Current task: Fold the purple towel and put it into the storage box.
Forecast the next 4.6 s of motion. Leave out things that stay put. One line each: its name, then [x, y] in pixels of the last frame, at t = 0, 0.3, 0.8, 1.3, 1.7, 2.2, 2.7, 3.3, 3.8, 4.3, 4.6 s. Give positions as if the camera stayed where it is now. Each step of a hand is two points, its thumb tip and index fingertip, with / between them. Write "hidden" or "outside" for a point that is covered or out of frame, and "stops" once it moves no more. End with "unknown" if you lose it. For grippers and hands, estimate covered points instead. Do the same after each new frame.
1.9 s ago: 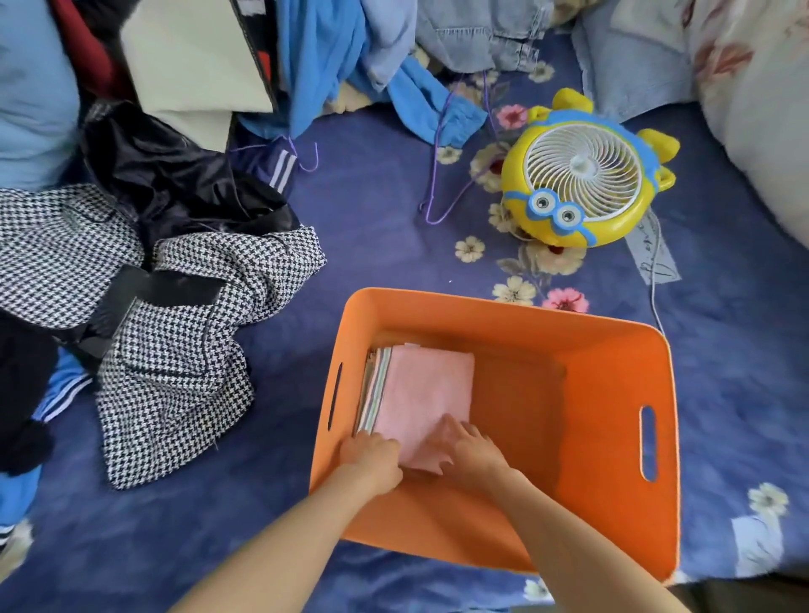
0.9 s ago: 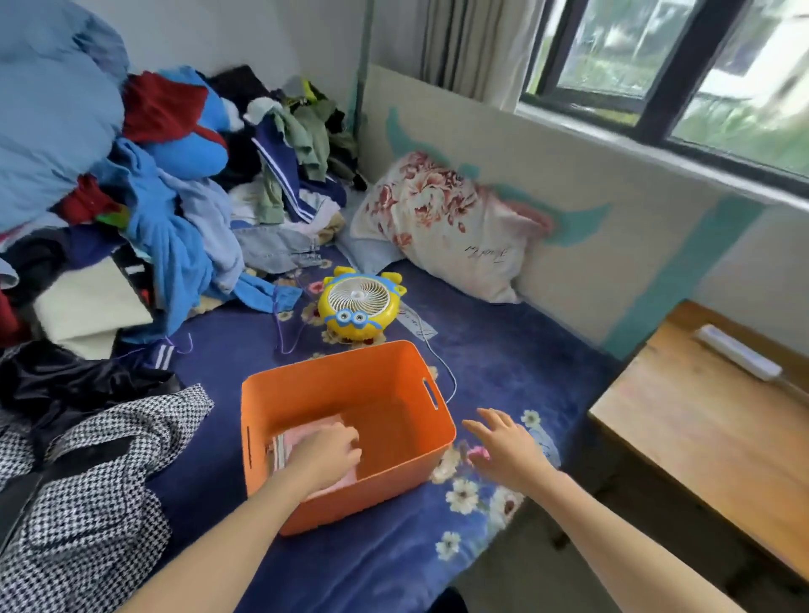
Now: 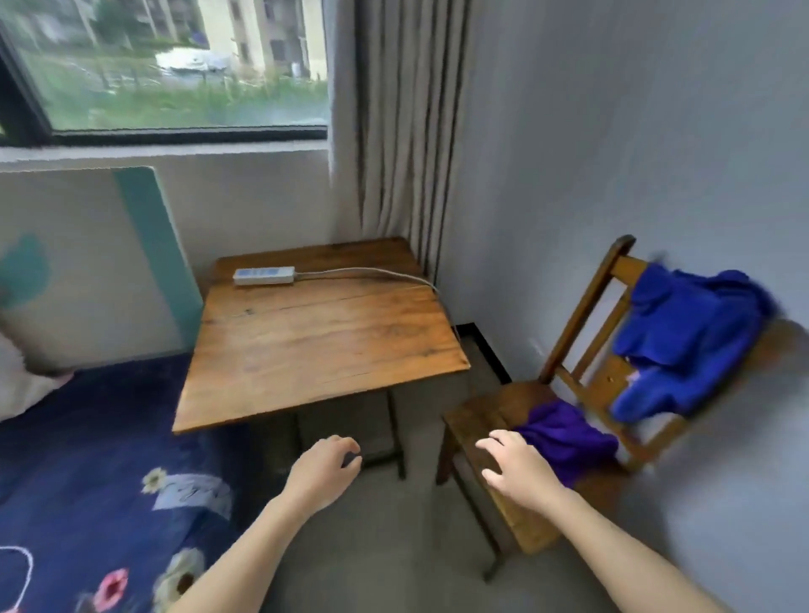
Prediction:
purple towel: [566, 440] [566, 440] [566, 440] [566, 440] [566, 440] [566, 440] [566, 435] [572, 396] [584, 324] [598, 281] [594, 274]
left hand: [360, 450]/[362, 441] [441, 432]/[443, 433] [484, 386]/[484, 392] [508, 406]/[508, 410] [519, 423]/[524, 427] [516, 443]/[512, 432] [517, 449]/[516, 450] [550, 388]/[550, 384] [576, 279]/[579, 278] [567, 260]/[565, 258] [551, 265]/[548, 266]
right hand: [480, 465]/[474, 436] [571, 490]/[570, 463] [582, 434]/[588, 421] [601, 445]/[605, 435] [588, 448]/[586, 438] [530, 467]/[544, 459] [539, 475]/[548, 464] [604, 402]/[603, 395] [646, 272]/[643, 268] [678, 189]/[674, 184] [691, 158]/[687, 152]

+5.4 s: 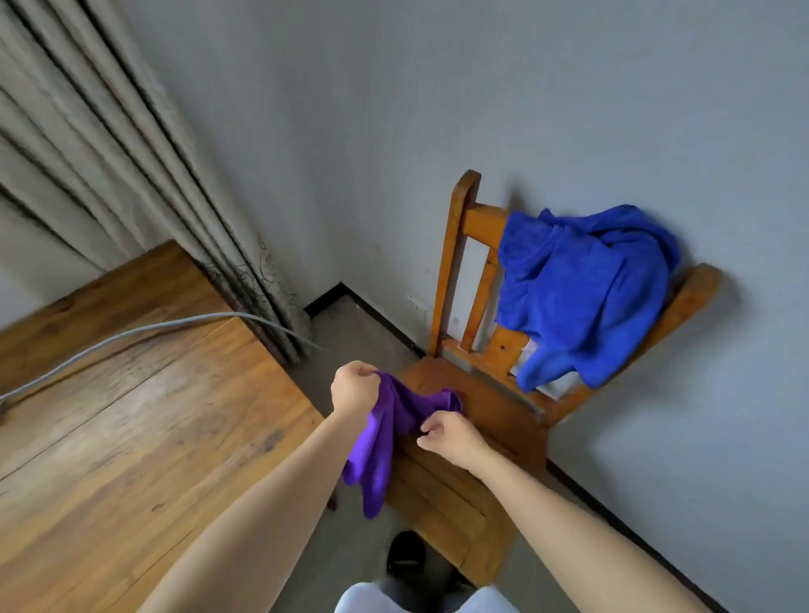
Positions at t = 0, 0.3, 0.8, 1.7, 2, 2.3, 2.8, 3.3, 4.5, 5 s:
purple towel: [386, 427] [409, 423] [402, 419] [396, 435] [393, 421] [395, 408] [408, 346] [390, 271] [540, 569] [479, 519]
left hand: [369, 378]/[381, 373] [374, 386]/[385, 377] [356, 381]/[356, 368] [380, 351]/[375, 345] [374, 347]/[378, 338] [339, 335]/[334, 324] [302, 319]/[299, 314] [225, 213]/[203, 250] outside [382, 568]/[392, 561]
right hand: [420, 438]/[422, 427] [405, 434]/[422, 419] [423, 384]/[424, 394] [379, 447]/[398, 401] [399, 403]/[409, 394] [456, 405]/[460, 402] [509, 238]/[505, 238] [522, 75]/[551, 98] [623, 489]/[640, 499] [566, 461]/[568, 460]

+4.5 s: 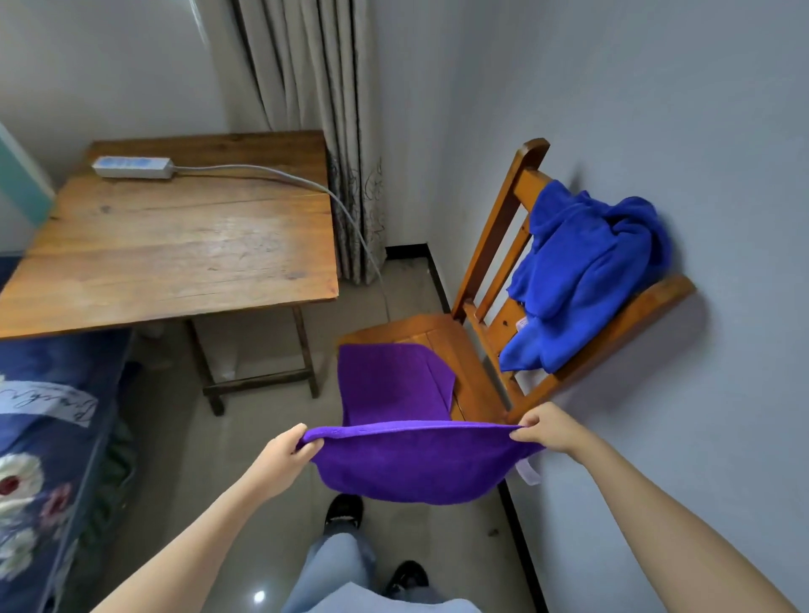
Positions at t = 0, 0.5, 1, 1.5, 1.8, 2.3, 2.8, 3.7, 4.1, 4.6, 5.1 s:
purple towel: [404, 430] [393, 395] [390, 388] [395, 398] [396, 396] [395, 366] [397, 383] [396, 396] [399, 397] [397, 391] [397, 390]
left hand: [318, 440]/[301, 452] [309, 374]/[317, 375] [316, 344]/[318, 347] [332, 342]/[330, 344] [342, 352]/[337, 348] [331, 346]/[337, 337] [343, 339]/[344, 341] [348, 445]/[345, 434] [347, 459]/[350, 456] [323, 444]/[322, 439] [318, 441]/[318, 438]
right hand: [511, 436]/[518, 445] [489, 410]/[490, 409] [468, 392]/[470, 386] [454, 367]/[453, 372] [445, 360]/[446, 361] [464, 342]/[463, 340] [459, 325]/[462, 329] [435, 440]/[447, 445] [467, 442]/[459, 440] [488, 430]/[481, 419] [488, 409]/[483, 398]

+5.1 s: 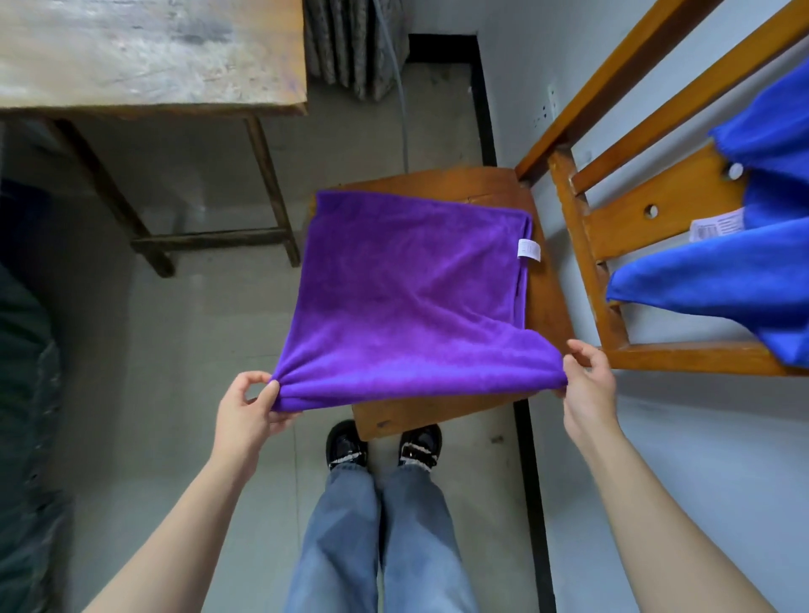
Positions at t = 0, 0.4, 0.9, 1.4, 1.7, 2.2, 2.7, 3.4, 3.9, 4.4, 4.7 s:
purple towel: [415, 310] [426, 304] [426, 325] [428, 323] [434, 299] [426, 265] [425, 264] [431, 271] [439, 306] [449, 302] [471, 311]
left hand: [275, 382]/[274, 383] [276, 378]/[274, 373] [279, 444]/[295, 416] [269, 431]/[287, 404] [276, 387]/[280, 380] [295, 230]/[297, 224] [364, 290]/[363, 262] [330, 313]/[333, 301] [320, 328]/[298, 313] [389, 377]/[388, 374] [395, 358]/[406, 327]
right hand: [565, 357]/[563, 340] [577, 386]/[583, 365] [568, 409]/[557, 402] [563, 415]/[549, 400] [559, 369]/[556, 360] [557, 249]/[554, 250] [461, 284]/[462, 259] [531, 309]/[530, 315] [543, 348]/[561, 356] [553, 344]/[554, 342] [551, 329]/[558, 324]

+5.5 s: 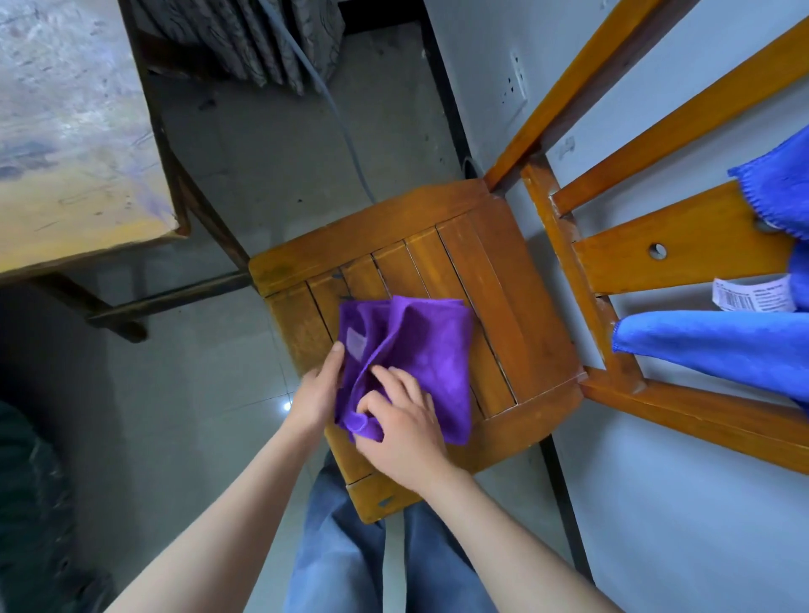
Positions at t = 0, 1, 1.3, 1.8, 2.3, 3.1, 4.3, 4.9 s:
purple towel: [411, 360] [398, 358] [401, 354] [487, 442] hidden hidden hidden hidden
left hand: [343, 341]/[365, 358] [371, 455]/[388, 388] [351, 429]/[378, 389] [440, 429]/[458, 400] unknown
right hand: [355, 423]/[358, 408] [448, 450]/[427, 407] [441, 450]/[428, 409] [574, 460]/[537, 435] unknown

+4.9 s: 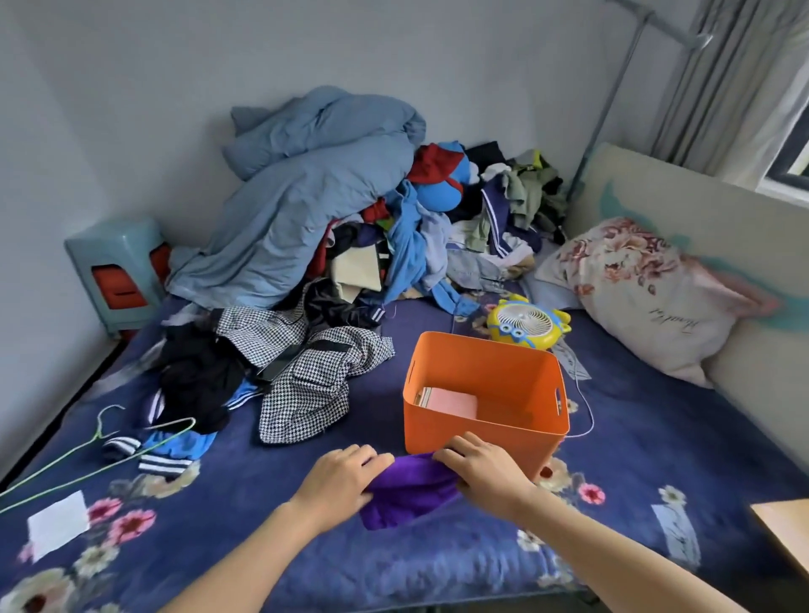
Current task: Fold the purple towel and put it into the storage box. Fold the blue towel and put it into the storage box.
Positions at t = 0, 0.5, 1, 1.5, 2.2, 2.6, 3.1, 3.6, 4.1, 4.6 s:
purple towel: [410, 489] [403, 417] [460, 364] [472, 362] [444, 410] [441, 411] [441, 411] [441, 411] hidden hidden
left hand: [360, 533]/[388, 474] [374, 406]/[387, 389] [438, 346]/[452, 335] [451, 345]/[461, 341] [429, 421]/[426, 424] [433, 399]/[432, 406] [434, 338]/[439, 339] [489, 319]/[496, 319] [749, 448]/[761, 453] outside
right hand: [463, 513]/[435, 470] [446, 398]/[430, 382] [496, 354]/[485, 337] [501, 364]/[492, 351] [459, 434]/[455, 430] [481, 416]/[477, 415] [505, 368]/[502, 355] [588, 388]/[595, 369] outside unknown

